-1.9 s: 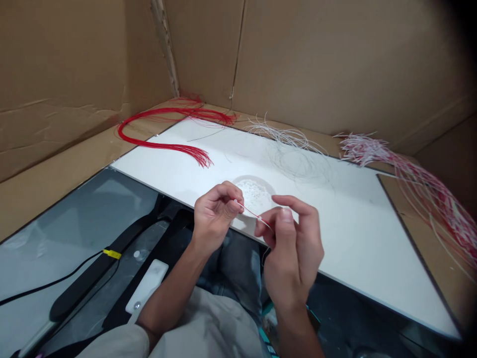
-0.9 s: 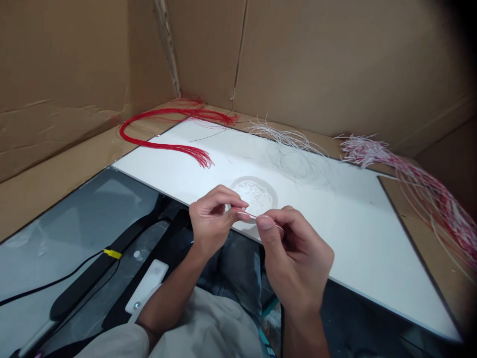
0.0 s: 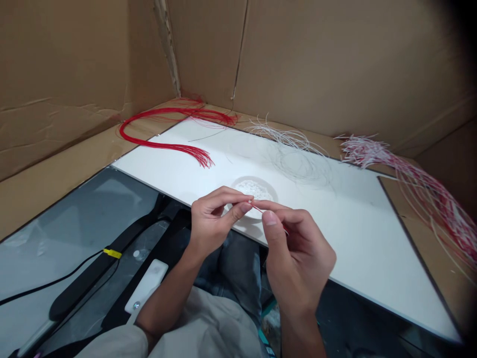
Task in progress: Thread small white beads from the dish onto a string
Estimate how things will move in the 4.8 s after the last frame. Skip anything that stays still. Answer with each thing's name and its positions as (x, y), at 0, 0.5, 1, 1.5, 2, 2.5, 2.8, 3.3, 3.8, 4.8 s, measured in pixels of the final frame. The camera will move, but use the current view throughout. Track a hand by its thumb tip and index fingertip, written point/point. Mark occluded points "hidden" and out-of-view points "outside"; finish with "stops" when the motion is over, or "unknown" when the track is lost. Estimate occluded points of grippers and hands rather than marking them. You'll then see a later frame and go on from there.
thin red and white string: (258, 209) (258, 210) (259, 215) (258, 217) (256, 216) (254, 216) (253, 216) (254, 216) (256, 220) (263, 220)
small white bead: (250, 202) (250, 204) (247, 208) (246, 207) (247, 210) (244, 213) (244, 213) (244, 213) (242, 213) (265, 221)
left hand: (253, 205)/(258, 200) (254, 207)/(252, 203) (250, 210)/(246, 204) (249, 211)/(245, 204) (249, 212)/(246, 207) (248, 220)/(245, 213) (248, 220)/(246, 213) (250, 218)/(247, 213) (246, 214)/(243, 213) (264, 233)/(264, 212)
right hand: (265, 212)/(263, 222) (264, 213)/(263, 225) (270, 210)/(265, 229) (267, 213)/(266, 232) (265, 211)/(263, 229) (263, 215)/(261, 231) (261, 215)/(260, 232) (261, 214)/(260, 231) (282, 204)/(261, 204) (284, 206)/(273, 198)

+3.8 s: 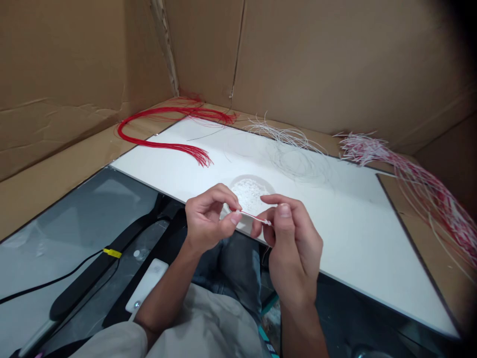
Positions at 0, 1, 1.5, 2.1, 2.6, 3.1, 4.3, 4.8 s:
thin red and white string: (255, 218) (262, 218) (281, 199) (273, 204) (271, 209) (273, 210) (279, 201) (274, 202)
small white bead: (241, 211) (263, 219) hidden hidden hidden hidden hidden hidden
left hand: (244, 213)/(241, 211) (263, 231)/(262, 210) (259, 202)/(257, 205) (262, 198)/(263, 200) (258, 201)/(264, 202) (248, 201)/(257, 202) (257, 200)/(254, 200) (259, 202)/(255, 200)
right hand: (280, 202)/(259, 202) (282, 204)/(271, 196) (294, 199)/(287, 210) (284, 197)/(280, 213) (283, 203)/(280, 221) (286, 206)/(282, 222) (288, 196)/(284, 210) (283, 196)/(281, 211)

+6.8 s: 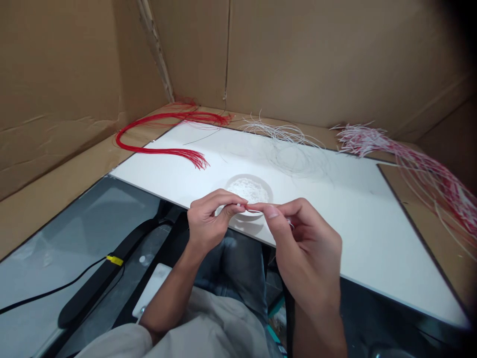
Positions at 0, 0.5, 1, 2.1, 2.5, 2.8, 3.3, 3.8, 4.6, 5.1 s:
thin red and white string: (255, 211) (255, 212) (256, 213) (247, 212) (247, 211) (248, 211) (247, 210) (246, 212) (256, 217) (251, 224)
small white bead: hidden hidden hidden (239, 211) (238, 210) (238, 210) (238, 207) (238, 209) (249, 215) (255, 225)
left hand: (245, 203)/(249, 207) (245, 205)/(250, 205) (244, 206)/(252, 206) (248, 215)/(249, 212) (249, 215)/(248, 211) (248, 214)/(248, 212) (248, 211)/(248, 208) (246, 212)/(248, 210) (249, 217)/(250, 215) (258, 233)/(255, 227)
right hand: (266, 204)/(262, 222) (265, 206)/(262, 222) (263, 209)/(263, 224) (256, 205)/(251, 221) (256, 204)/(253, 222) (256, 205)/(253, 222) (255, 207)/(251, 223) (254, 209)/(249, 223) (269, 199)/(268, 195) (258, 205)/(252, 201)

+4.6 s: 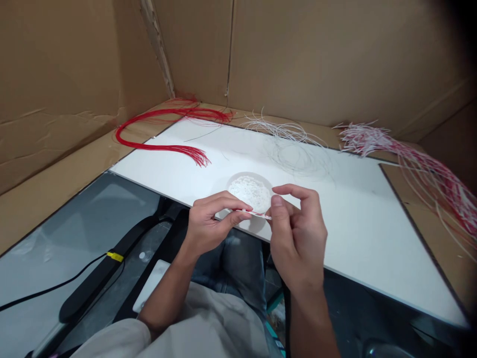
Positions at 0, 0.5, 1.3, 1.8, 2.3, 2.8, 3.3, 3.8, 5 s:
thin red and white string: (259, 215) (254, 222) (254, 209) (259, 210) (252, 214) (251, 215) (249, 217) (249, 223) (264, 227)
small white bead: (252, 213) (258, 223) hidden hidden hidden hidden hidden hidden hidden
small white bead: hidden hidden hidden (231, 208) (225, 208) (226, 210) (228, 210) (241, 218) (250, 219)
left hand: (252, 215)/(254, 213) (261, 230)/(258, 225) (248, 211)/(245, 209) (239, 211)/(234, 208) (230, 212)/(228, 209) (232, 216)/(228, 209) (234, 214)/(231, 208) (251, 219)/(245, 217) (255, 222)/(252, 217)
right hand: (273, 197)/(272, 193) (261, 202)/(255, 198) (265, 205)/(259, 215) (260, 210)/(258, 222) (250, 218)/(251, 227) (249, 219)/(250, 230) (248, 221)/(249, 231) (252, 226)/(250, 234) (282, 207)/(279, 199)

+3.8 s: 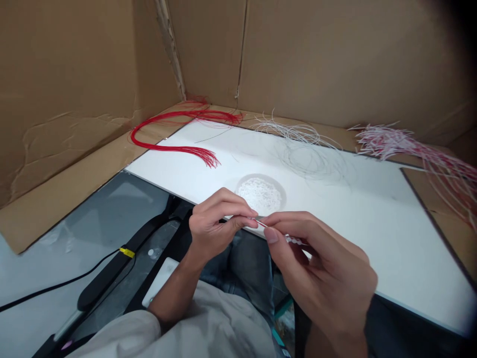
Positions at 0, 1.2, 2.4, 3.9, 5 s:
thin red and white string: (263, 225) (279, 229) (274, 215) (264, 221) (262, 223)
left hand: (265, 220)/(259, 218) (268, 223)/(266, 219) (258, 214)/(253, 207) (250, 224)/(250, 215) (252, 224)/(251, 214)
right hand: (267, 227)/(265, 235) (297, 209)/(294, 201) (272, 218)/(271, 205) (264, 225)/(262, 226) (264, 227)/(262, 230)

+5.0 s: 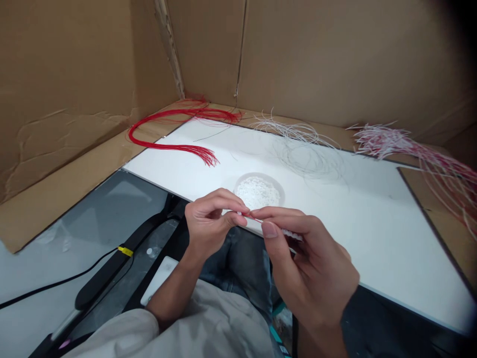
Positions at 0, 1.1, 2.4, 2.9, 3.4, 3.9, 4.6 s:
thin red and white string: (260, 221) (263, 222) (267, 219) (266, 220) (276, 225) (271, 227) (279, 210)
left hand: (250, 222)/(249, 212) (265, 228)/(261, 218) (266, 224)/(269, 215) (265, 224)/(268, 216) (266, 225)/(268, 216) (269, 234)/(270, 222) (246, 204)/(243, 180)
right hand: (262, 225)/(260, 228) (264, 225)/(264, 230) (270, 224)/(270, 227) (268, 226)/(268, 227) (290, 213)/(289, 200) (282, 209)/(272, 201) (282, 212)/(279, 213)

